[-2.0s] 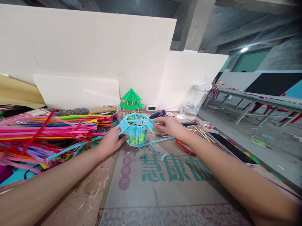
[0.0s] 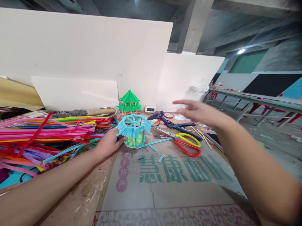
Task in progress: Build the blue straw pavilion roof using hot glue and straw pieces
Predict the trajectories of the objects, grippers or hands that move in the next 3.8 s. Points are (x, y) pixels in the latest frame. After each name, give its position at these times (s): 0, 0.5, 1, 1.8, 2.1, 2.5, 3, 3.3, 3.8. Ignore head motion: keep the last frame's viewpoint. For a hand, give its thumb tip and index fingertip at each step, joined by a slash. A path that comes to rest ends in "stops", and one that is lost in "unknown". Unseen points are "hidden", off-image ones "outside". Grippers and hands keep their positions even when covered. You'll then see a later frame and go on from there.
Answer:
right hand: (176, 112)/(173, 106) (153, 128)/(155, 134) (161, 113)/(163, 119) (165, 111)/(166, 118) (210, 87)/(207, 93) (192, 100)/(196, 102) (181, 117)/(174, 111) (178, 113)/(173, 112) (175, 110)/(164, 110)

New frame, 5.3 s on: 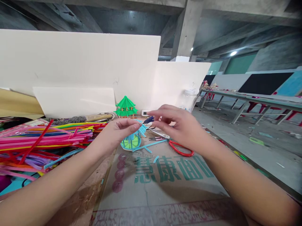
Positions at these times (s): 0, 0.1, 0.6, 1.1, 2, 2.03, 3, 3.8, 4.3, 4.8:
left hand: (142, 125)/(141, 127) (144, 128)/(144, 131) (141, 123)/(146, 127) (143, 127)/(150, 135) (145, 128)/(147, 131) (145, 128)/(148, 131) (145, 132)/(141, 137) (144, 132)/(135, 134) (138, 121)/(136, 130) (103, 149)/(97, 155)
right hand: (153, 124)/(146, 117) (148, 130)/(139, 123) (147, 126)/(143, 127) (149, 125)/(144, 125) (139, 136)/(135, 126) (140, 135)/(136, 127) (141, 138)/(141, 126) (142, 135)/(134, 130) (155, 121)/(155, 128) (205, 94)/(213, 91)

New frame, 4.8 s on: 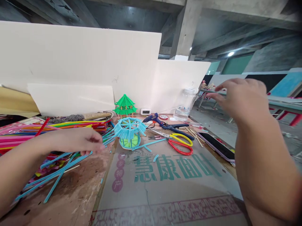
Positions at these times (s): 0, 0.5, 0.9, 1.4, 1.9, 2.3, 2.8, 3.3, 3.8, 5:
dark blue hot glue gun: (152, 118) (152, 118) (152, 118) (151, 118) (152, 117) (159, 115) (149, 130) (146, 133) (142, 138) (145, 138)
left hand: (103, 149)/(96, 154) (114, 144)/(118, 138) (122, 141)/(123, 137) (120, 140)/(123, 139) (121, 140)/(124, 138) (120, 140)/(124, 140) stops
right hand: (206, 94)/(214, 91) (158, 135)/(160, 137) (160, 132)/(163, 134) (162, 125)/(162, 116) (155, 121)/(156, 119) (157, 121)/(156, 123) (154, 135)/(154, 138) (153, 137)/(158, 145) (149, 142)/(150, 136) (149, 143)/(151, 137)

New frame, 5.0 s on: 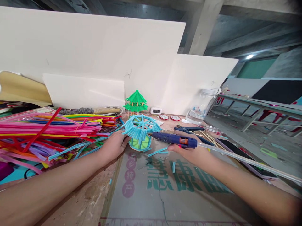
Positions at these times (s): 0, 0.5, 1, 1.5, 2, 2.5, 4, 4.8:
dark blue hot glue gun: (174, 139) (174, 138) (175, 137) (174, 138) (174, 138) (175, 138) (192, 114) (163, 118)
right hand: (166, 145)/(167, 138) (167, 144)/(166, 137) (169, 142)/(170, 140) (166, 145)/(167, 140) (166, 144)/(168, 141) (169, 142)/(173, 144) (187, 116)/(181, 126) (163, 121)/(164, 123)

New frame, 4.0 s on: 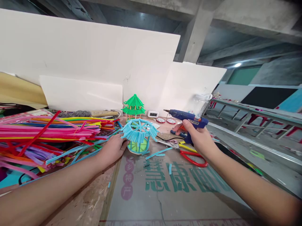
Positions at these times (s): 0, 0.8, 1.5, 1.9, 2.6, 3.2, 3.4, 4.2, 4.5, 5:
dark blue hot glue gun: (187, 119) (160, 121) stops
short blue straw piece: (170, 168) (170, 168) (171, 170) (161, 146) (154, 137) (151, 141) (149, 143) (143, 156) (143, 158) (144, 154)
left hand: (129, 142)/(131, 142) (129, 142)/(131, 141) (128, 141)/(131, 141) (129, 142)/(131, 140) (130, 142)/(131, 141) (131, 142)/(132, 140) (131, 142)/(129, 141) (142, 153)/(140, 159) (143, 155)/(140, 161) (140, 152)/(134, 159)
right hand: (182, 120)/(177, 130) (160, 124)/(161, 126) (175, 172)/(167, 167) (163, 147)/(164, 150) (154, 142)/(152, 149) (151, 144)/(150, 153) (150, 147)/(152, 156) (145, 160)/(144, 161) (146, 161)/(144, 163) (146, 156)/(147, 160)

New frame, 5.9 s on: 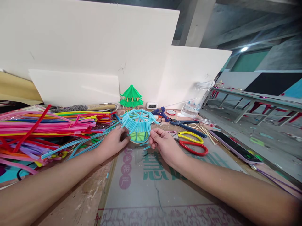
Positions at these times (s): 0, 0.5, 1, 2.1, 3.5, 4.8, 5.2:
right hand: (149, 130)/(150, 136) (149, 131)/(151, 137) (148, 132)/(150, 138) (147, 136)/(149, 149) (153, 133)/(149, 125) (159, 126)/(158, 131) (161, 128)/(157, 127)

